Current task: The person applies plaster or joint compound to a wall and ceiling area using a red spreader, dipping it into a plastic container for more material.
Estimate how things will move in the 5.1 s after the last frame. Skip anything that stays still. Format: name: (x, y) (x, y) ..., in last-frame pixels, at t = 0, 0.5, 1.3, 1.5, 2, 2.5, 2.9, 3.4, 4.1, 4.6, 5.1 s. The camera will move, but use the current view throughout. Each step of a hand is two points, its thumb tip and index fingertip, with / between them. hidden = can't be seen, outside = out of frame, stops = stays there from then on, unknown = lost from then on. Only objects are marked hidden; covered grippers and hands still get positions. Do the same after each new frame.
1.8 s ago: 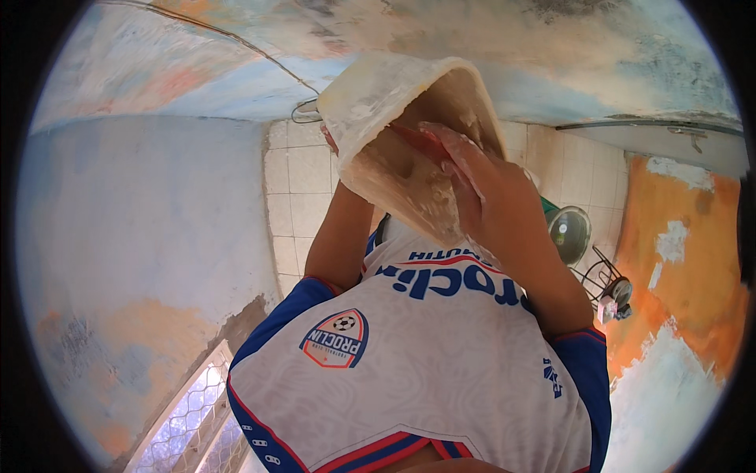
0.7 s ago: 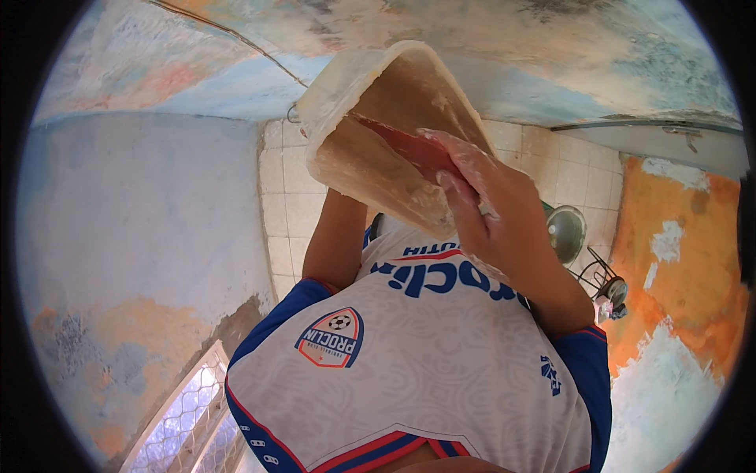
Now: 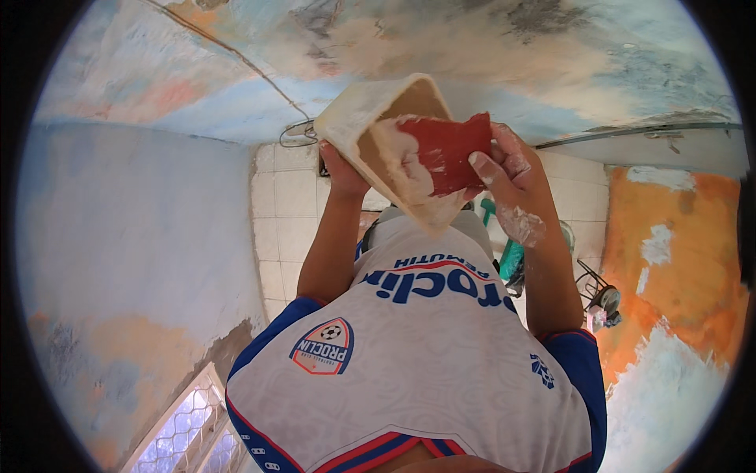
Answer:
white plastic container: (384, 140) (403, 131) (308, 119) (290, 116) (298, 138) (356, 143) (360, 154) (369, 161) (374, 159) (375, 155) (367, 168)
red plastic spreader: (439, 155) (510, 126) (524, 107) (562, 76) (531, 81) (543, 78) (545, 99) (548, 86) (545, 115) (544, 100) (540, 86)
left hand: (314, 142)/(354, 101) (369, 132)/(401, 113) (292, 120)/(318, 109) (274, 120)/(300, 110) (277, 142)/(301, 131) (331, 143)/(356, 128) (335, 159)/(359, 141) (343, 168)/(366, 149) (343, 176)/(364, 149) (342, 168)/(362, 145) (337, 182)/(356, 159)
right hand: (475, 155)/(466, 124) (532, 141)/(529, 122) (529, 105)/(527, 104) (577, 79)/(571, 78) (547, 78)/(542, 76) (560, 76)/(555, 75) (554, 96)/(550, 93) (563, 88)/(560, 83) (555, 114)/(549, 106) (551, 99)/(547, 96) (550, 90)/(548, 84)

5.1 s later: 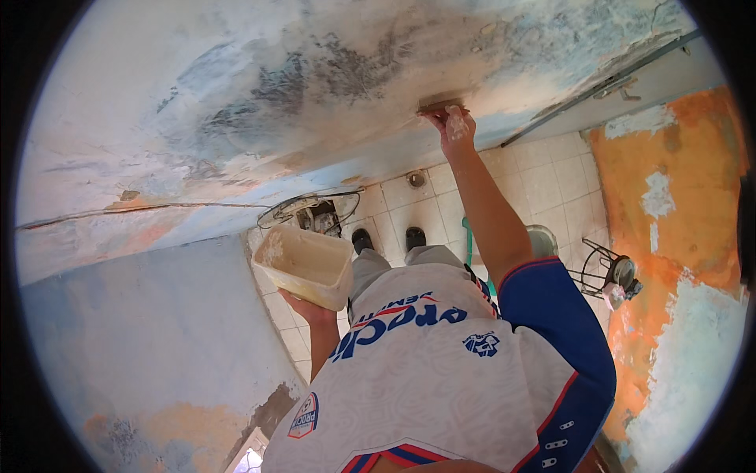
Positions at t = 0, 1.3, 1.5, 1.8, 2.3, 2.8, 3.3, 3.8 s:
white plastic container: (302, 266) (307, 270) (307, 274) (313, 266) (311, 274) (311, 277) (308, 284) (298, 264)
red plastic spreader: (438, 112) (447, 156) (435, 102) (444, 120) (438, 111) (451, 108) (461, 102) (457, 91)
left hand: (280, 287)/(292, 260) (284, 295)/(295, 265) (284, 300)/(293, 272) (287, 289)/(299, 261) (287, 300)/(297, 272) (287, 299)/(297, 271) (284, 308)/(292, 280) (272, 289)/(283, 263)
right hand: (450, 111)/(448, 104) (449, 147)/(447, 142) (451, 95)/(445, 90) (451, 112)/(447, 107) (455, 109)/(448, 105) (469, 103)/(459, 100) (482, 100)/(470, 92) (474, 81)/(465, 80)

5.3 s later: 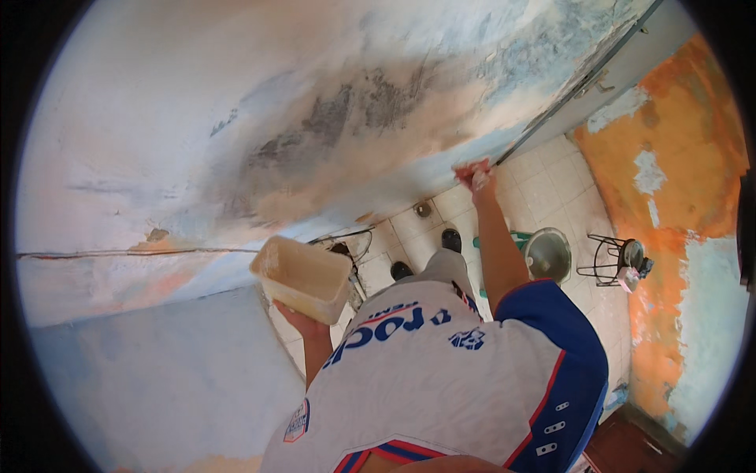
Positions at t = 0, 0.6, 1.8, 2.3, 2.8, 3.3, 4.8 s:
white plastic container: (302, 279) (318, 275) (331, 289) (331, 274) (312, 292) (317, 289) (328, 278)
red plastic spreader: (470, 171) (511, 112) (441, 154) (460, 146) (437, 125) (439, 180) (417, 154)
left hand: (274, 299)/(286, 273) (288, 296)/(301, 269) (295, 309)/(309, 284) (301, 295)/(315, 269) (288, 305)/(303, 277) (289, 302)/(306, 276) (295, 300)/(311, 275)
right hand: (472, 162)/(466, 161) (533, 115)/(524, 108) (447, 146)/(445, 149) (479, 151)/(476, 151) (451, 111)/(450, 112) (443, 171)/(442, 171) (431, 143)/(427, 146)

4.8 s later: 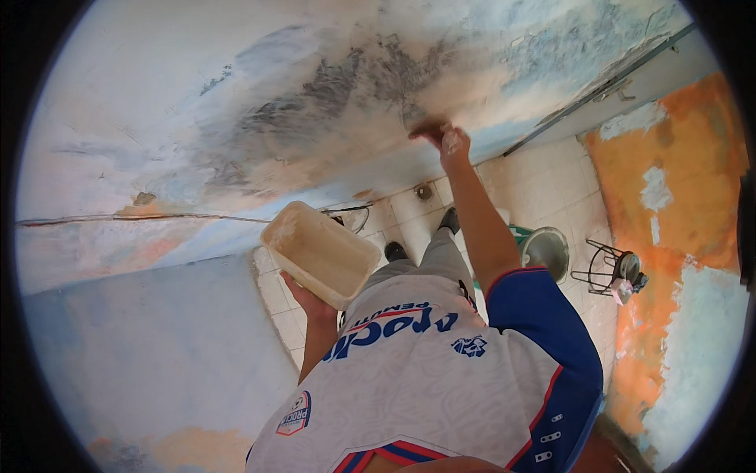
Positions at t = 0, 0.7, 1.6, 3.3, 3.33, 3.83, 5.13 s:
white plastic container: (320, 254) (323, 253) (321, 242) (332, 238) stops
red plastic spreader: (428, 134) (447, 121) (465, 141) (442, 164) (441, 167) (444, 87) (454, 164)
left hand: (284, 274)/(303, 249) (285, 269)/(305, 244) (283, 256)/(304, 232) (288, 252)/(308, 228) (288, 255)/(308, 231) stops
right hand: (444, 124)/(440, 126) (467, 115)/(461, 116) (489, 145)/(487, 147) (458, 157)/(457, 157) (454, 158)/(453, 158) (480, 89)/(465, 85) (472, 155)/(469, 154)

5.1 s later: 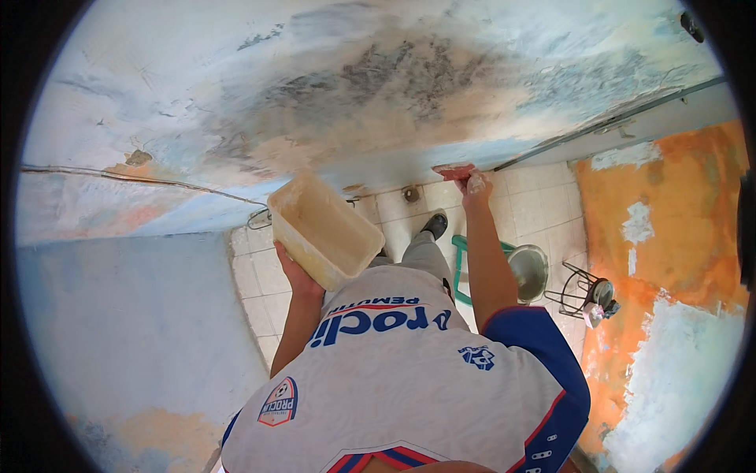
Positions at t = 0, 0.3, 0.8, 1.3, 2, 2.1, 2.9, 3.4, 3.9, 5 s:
red plastic spreader: (455, 171) (471, 118) (463, 165) (506, 85) (482, 107) (498, 121) (464, 171) (498, 143) (557, 73) (445, 143)
right hand: (474, 166)/(471, 164) (497, 111)/(491, 116) (480, 162)/(480, 163) (537, 92)/(532, 94) (508, 109)/(500, 110) (521, 128)/(515, 128) (482, 156)/(475, 165) (518, 147)/(515, 151) (591, 78)/(577, 80) (474, 150)/(470, 152)

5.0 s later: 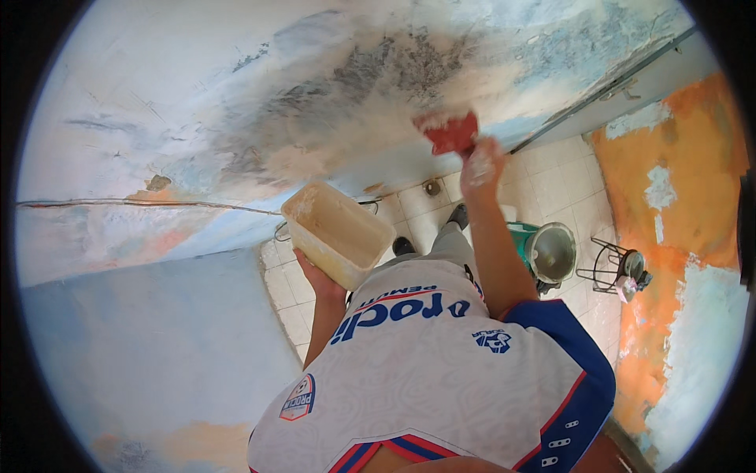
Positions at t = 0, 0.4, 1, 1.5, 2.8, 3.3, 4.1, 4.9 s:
white plastic container: (337, 233) (340, 238) (364, 239) (414, 337) (348, 348) (345, 314) (370, 215) (237, 263)
red plastic spreader: (448, 131) (422, 104) (477, 223) (458, 416) (356, 391) (356, 349) (442, 160) (457, 124)
left hand: (296, 250)/(316, 227) (299, 252)/(318, 229) (303, 277)/(319, 228) (364, 353)/(391, 310) (299, 381)/(300, 332) (294, 353)/(301, 301) (332, 239)/(350, 206) (226, 281)/(240, 256)
right hand: (477, 133)/(473, 136) (449, 91)/(450, 102) (549, 225)/(557, 203) (480, 413)/(471, 410) (387, 398)/(357, 381) (377, 357)/(351, 341) (459, 186)/(444, 154) (449, 135)/(467, 114)

